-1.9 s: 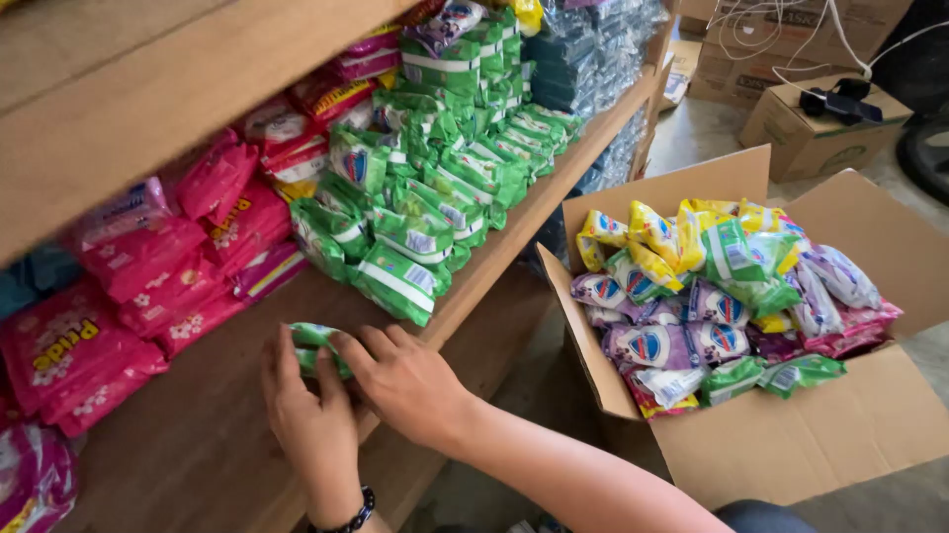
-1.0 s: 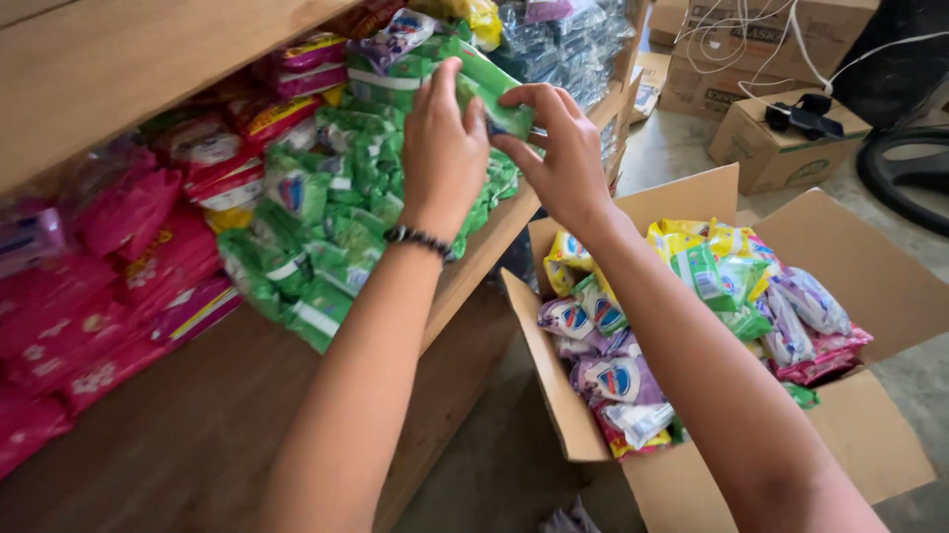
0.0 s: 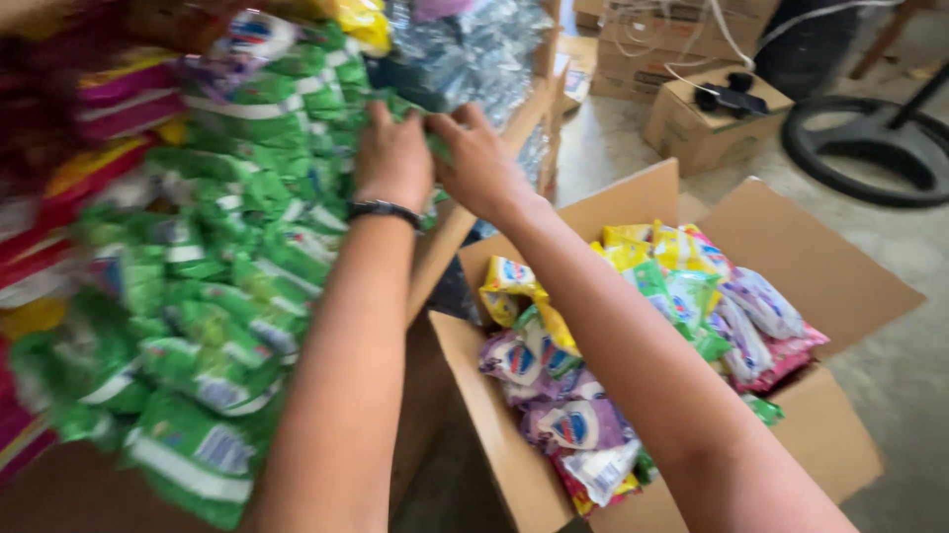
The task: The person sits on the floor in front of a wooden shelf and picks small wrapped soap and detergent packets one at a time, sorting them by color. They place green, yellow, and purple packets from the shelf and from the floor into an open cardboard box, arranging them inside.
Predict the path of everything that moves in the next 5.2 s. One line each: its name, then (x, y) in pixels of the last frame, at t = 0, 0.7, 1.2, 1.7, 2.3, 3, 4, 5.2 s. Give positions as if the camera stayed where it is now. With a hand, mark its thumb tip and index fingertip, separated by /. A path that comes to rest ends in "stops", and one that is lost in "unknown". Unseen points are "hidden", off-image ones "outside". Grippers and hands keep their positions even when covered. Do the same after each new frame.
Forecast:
green soap packet bunch: (658, 293) (645, 271) (651, 247) (466, 181) (415, 161) (405, 170) stops
green soap packet strip: (701, 335) (701, 335) (701, 335) (701, 335) (701, 335) (689, 316) (767, 367) (556, 375)
left hand: (415, 135)/(415, 116) (624, 281)/(614, 265) (649, 279)/(599, 248) (460, 203)/(415, 177) (385, 128)/(369, 137) (682, 345)/(664, 306) (648, 421)/(615, 347) (550, 376)/(535, 333)
right hand: (436, 157)/(429, 109) (640, 283)/(669, 242) (664, 263)/(670, 241) (495, 237)/(500, 169) (434, 181)/(441, 134) (679, 350)/(711, 292) (811, 324)/(814, 270) (585, 438)/(575, 338)

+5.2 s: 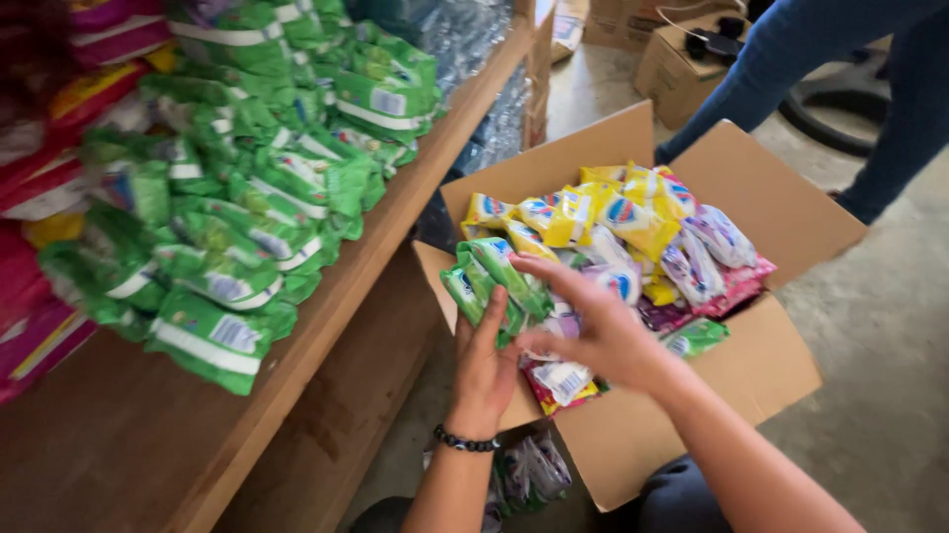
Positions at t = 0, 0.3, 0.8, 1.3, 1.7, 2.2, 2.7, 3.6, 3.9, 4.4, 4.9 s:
green soap packet strip: (497, 287) (491, 278) (392, 124) (324, 118) (337, 118) (322, 139) stops
green soap packet: (627, 352) (627, 352) (627, 352) (627, 352) (627, 352) (627, 352) (627, 352) (604, 323) (516, 286) outside (42, 197)
green soap packet: (694, 339) (694, 339) (694, 339) (694, 339) (694, 339) (694, 339) (694, 339) (661, 322) (589, 277) (36, 174) (110, 137)
left hand: (498, 296)/(490, 264) (453, 288)/(492, 263) (383, 162)/(367, 140) (347, 187)/(306, 148) (355, 182)/(321, 103) (548, 484)/(512, 359) unknown
right hand: (520, 342)/(517, 260) (491, 345)/(516, 245) (423, 150)/(435, 108) (325, 148)/(333, 77) (357, 154)/(350, 93) (557, 201)/(548, 171) (647, 315)/(638, 296) (668, 317)/(668, 313) (607, 278)/(597, 241) (142, 215)/(119, 134) (141, 153)/(168, 150)

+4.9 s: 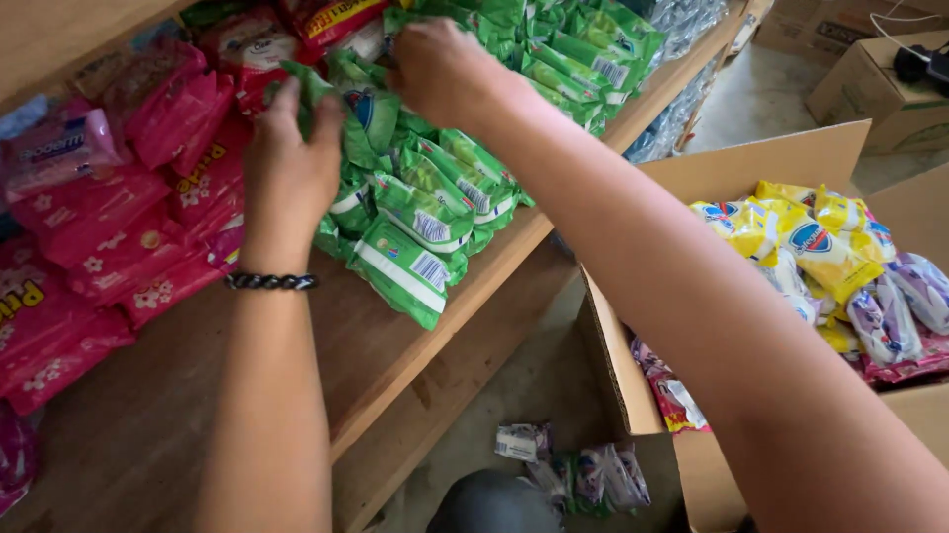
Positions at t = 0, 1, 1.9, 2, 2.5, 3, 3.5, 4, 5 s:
green soap packet: (308, 98) (348, 74) (387, 96) (396, 90) (405, 88) stops
green soap packet: (389, 52) hidden (445, 66) stops
yellow soap packet: (733, 263) (733, 263) (733, 263) (733, 263) (733, 263) (758, 260) (895, 223) (657, 302) (699, 331)
left hand: (337, 107)/(295, 74) (357, 57)/(334, 44) (355, 12)/outside (366, 2)/outside (831, 217)/(791, 146) (733, 269)/(724, 235) (681, 277)/(683, 257) (651, 285)/(628, 254) (702, 323)/(663, 277)

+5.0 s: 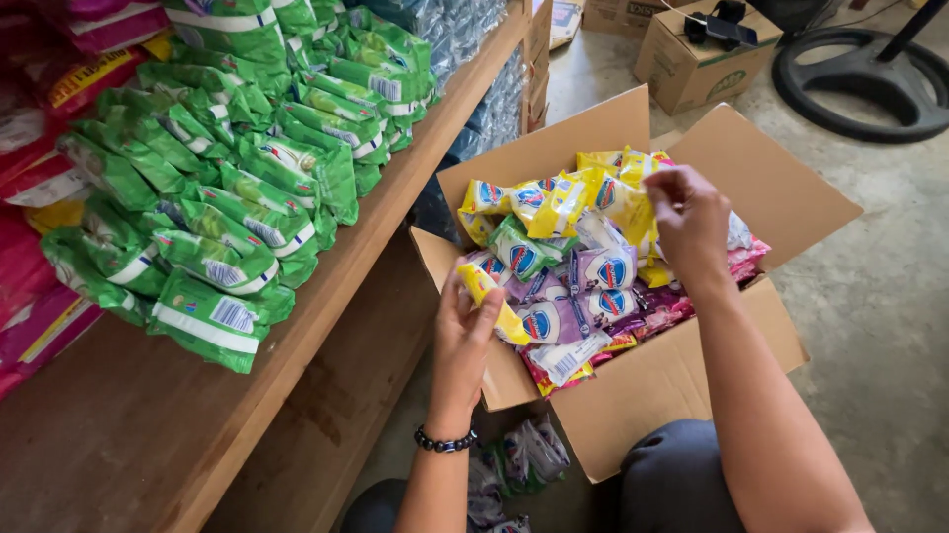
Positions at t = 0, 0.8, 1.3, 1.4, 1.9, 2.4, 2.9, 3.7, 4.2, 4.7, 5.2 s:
yellow soap packet: (492, 302) (479, 300) (494, 306) (525, 322) (522, 334) (418, 302) (398, 299) (208, 194) (134, 79) (110, 53) (157, 69)
yellow soap packet strip: (560, 201) (597, 167) (696, 194) (646, 212) (569, 216) (465, 300) (455, 283) (278, 145) (180, 52) (172, 40) (197, 43)
left hand: (492, 295)/(466, 262) (478, 289)/(469, 273) (500, 299)/(489, 250) (515, 314)/(521, 261) (530, 324)/(551, 295) (440, 296)/(462, 276) (436, 297)/(426, 267) (147, 178)/(222, 133) (109, 44)/(93, 22) (148, 57)/(115, 35) (207, 15)/outside
right hand: (648, 194)/(647, 187) (639, 161)/(646, 123) (762, 185)/(788, 135) (707, 191)/(730, 134) (605, 199)/(631, 173) (491, 350)/(480, 309) (505, 273)/(484, 255) (284, 244)/(295, 98) (214, 68)/outside (197, 41)/(183, 2) (492, 124)/(485, 114)

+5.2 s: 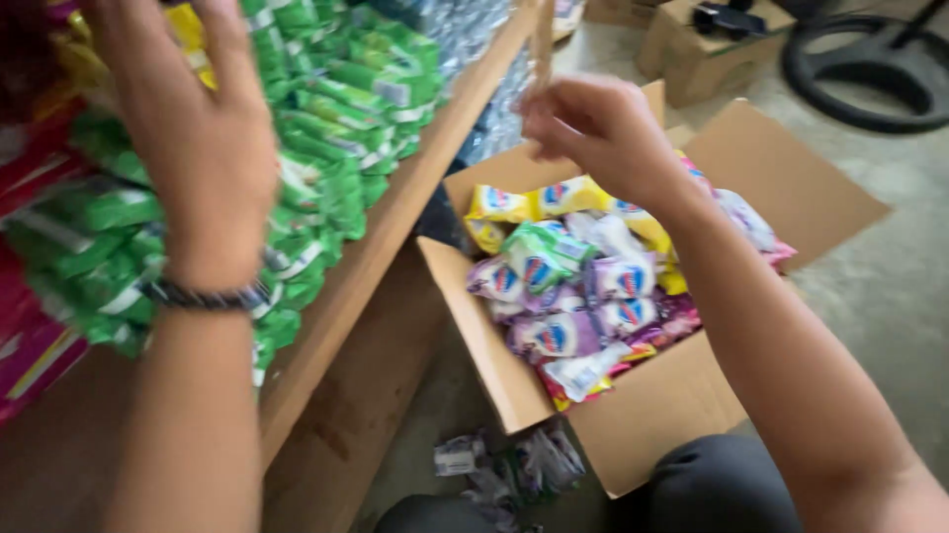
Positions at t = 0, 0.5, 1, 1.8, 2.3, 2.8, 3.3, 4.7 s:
yellow soap packet strip: (578, 197) (645, 184) (670, 158) (548, 224) (509, 246) (570, 260) (560, 294) (396, 205)
left hand: (227, 18)/outside (612, 200)/(606, 165) (598, 183)/(603, 147) (581, 242)/(549, 172) (499, 238)/(490, 204) (568, 257)/(533, 208) (538, 250)/(572, 244) (275, 259)/(307, 181)
right hand: (532, 124)/(522, 113) (669, 211)/(677, 178) (689, 178)/(714, 124) (583, 256)/(588, 200) (544, 274)/(514, 287) (635, 196)/(600, 172) (613, 232)/(572, 223) (422, 231)/(403, 183)

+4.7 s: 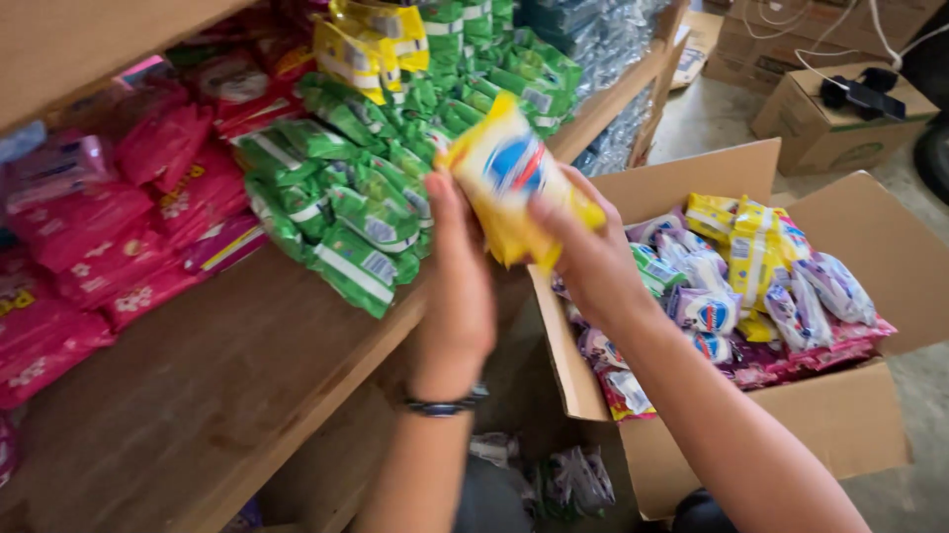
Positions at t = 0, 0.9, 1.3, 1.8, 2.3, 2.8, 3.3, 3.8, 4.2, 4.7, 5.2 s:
green soap packet: (274, 152) (274, 152) (274, 152) (274, 152) (274, 152) (274, 152) (274, 152) (275, 137) (276, 123) (302, 129) (374, 99)
green soap packet: (341, 111) (341, 111) (341, 111) (341, 111) (341, 111) (341, 111) (341, 111) (301, 111) (304, 111) (339, 112) (339, 112)
yellow soap packet strip: (515, 181) (457, 212) (564, 128) (584, 27) (539, 45) (532, 55) stops
left hand: (419, 192)/(446, 145) (387, 217)/(442, 179) (520, 153)/(536, 134) (523, 10)/(537, 9) (543, 70)/(529, 23) (534, 74)/(497, 2) (246, 171)/(176, 136) (276, 118)/(250, 101) (289, 126)/(290, 134) (310, 118)/(297, 123) (620, 167)/(595, 121)
right hand: (534, 205)/(522, 167) (455, 291)/(470, 194) (596, 146)/(579, 128) (571, 22)/(592, 1) (547, 68)/(567, 17) (556, 66)/(567, 17) (327, 169)/(278, 132) (322, 125)/(294, 102) (331, 126)/(305, 116) (407, 121)/(383, 92) (798, 180)/(784, 173)

